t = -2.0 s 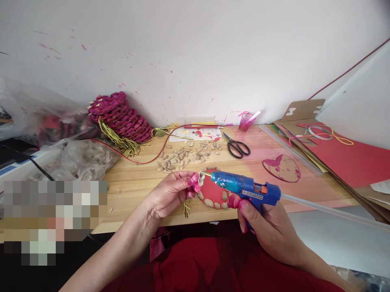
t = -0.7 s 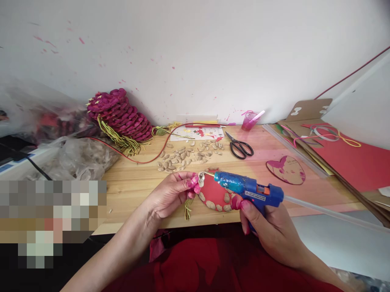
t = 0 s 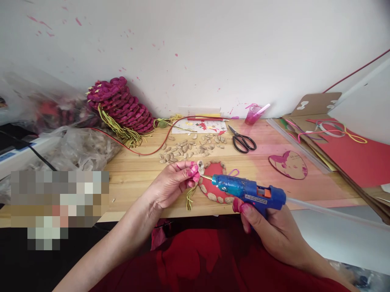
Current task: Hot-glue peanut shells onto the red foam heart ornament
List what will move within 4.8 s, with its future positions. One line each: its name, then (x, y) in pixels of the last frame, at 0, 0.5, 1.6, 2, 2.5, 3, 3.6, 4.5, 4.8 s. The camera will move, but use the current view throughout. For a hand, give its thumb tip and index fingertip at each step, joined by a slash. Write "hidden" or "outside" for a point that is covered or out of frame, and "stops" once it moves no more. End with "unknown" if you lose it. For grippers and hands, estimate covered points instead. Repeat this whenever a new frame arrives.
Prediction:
blue hot glue gun: (250, 191) (250, 192) (266, 165) (261, 162) stops
peanut shell half: (200, 168) (201, 168) (215, 164) (217, 165) stops
left hand: (199, 168)/(198, 171) (200, 168)/(198, 171) (214, 165)/(215, 163) (214, 165)/(214, 170) (213, 166)/(214, 169) (212, 166)/(213, 168) (214, 165)/(212, 169) stops
right hand: (241, 205)/(240, 218) (241, 204)/(241, 218) (267, 166)/(254, 176) (263, 164)/(248, 171) (263, 163)/(249, 168) (262, 162)/(249, 168) stops

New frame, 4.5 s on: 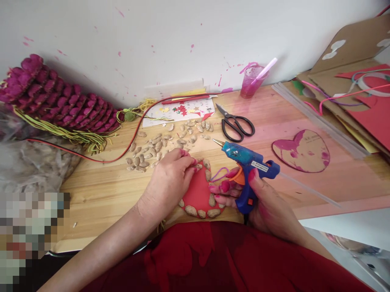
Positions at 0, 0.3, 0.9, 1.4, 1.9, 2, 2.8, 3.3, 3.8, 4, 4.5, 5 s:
left hand: (193, 165)/(196, 168) (194, 165)/(195, 169) (194, 165)/(195, 172) (193, 164)/(195, 172) (194, 169)/(198, 170) (195, 170)/(199, 170) (195, 170)/(198, 172) (195, 170)/(200, 172) (200, 174)/(200, 175) stops
right hand: (252, 167)/(231, 174) (251, 167)/(232, 174) (250, 168)/(231, 174) (248, 171)/(234, 175) (250, 170)/(230, 174) (249, 170)/(230, 175) (246, 171)/(231, 175) (246, 172)/(231, 175) (245, 173)/(234, 173) (243, 172)/(231, 171) (242, 174)/(235, 171) (245, 170)/(231, 175)

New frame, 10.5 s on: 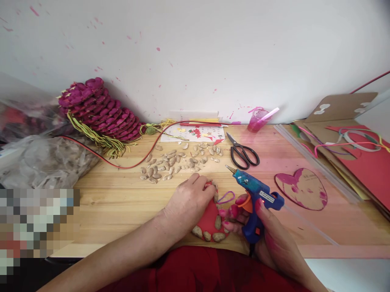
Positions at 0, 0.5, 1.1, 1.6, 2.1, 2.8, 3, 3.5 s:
left hand: (208, 195)/(208, 195) (208, 194)/(208, 195) (208, 193)/(208, 194) (206, 192)/(208, 195) (202, 191)/(208, 194) (196, 180)/(199, 180) (196, 179)/(193, 188) (197, 179)/(193, 189)

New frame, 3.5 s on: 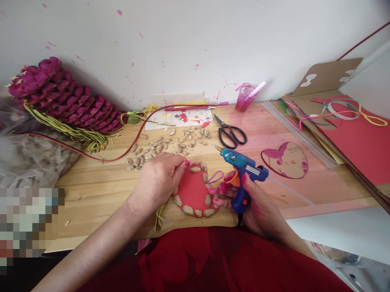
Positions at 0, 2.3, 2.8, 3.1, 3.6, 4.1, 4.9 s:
blue hot glue gun: (244, 165) (244, 170) (247, 172) (245, 174) (247, 174) (245, 170) (251, 170)
right hand: (244, 175)/(230, 178) (237, 178)/(228, 181) (236, 181)/(231, 184) (237, 182)/(229, 182) (236, 183)/(230, 185) (235, 177)/(227, 166) (240, 181)/(234, 182)

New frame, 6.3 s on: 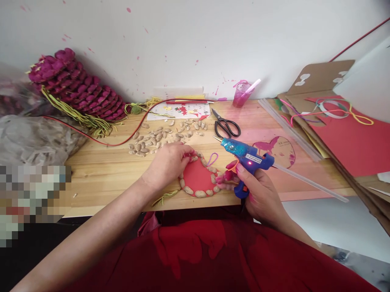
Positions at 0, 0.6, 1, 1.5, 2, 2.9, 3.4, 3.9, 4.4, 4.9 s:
blue hot glue gun: (247, 156) (233, 170) (227, 170) (224, 169) (224, 169) (224, 168) stops
right hand: (237, 164)/(230, 166) (228, 181)/(228, 195) (224, 182)/(221, 183) (221, 177)/(214, 174) (220, 177)/(214, 174) (219, 176)/(218, 183) (220, 174)/(224, 189) (221, 173)/(224, 188) (221, 172)/(227, 190) (221, 174)/(228, 192)

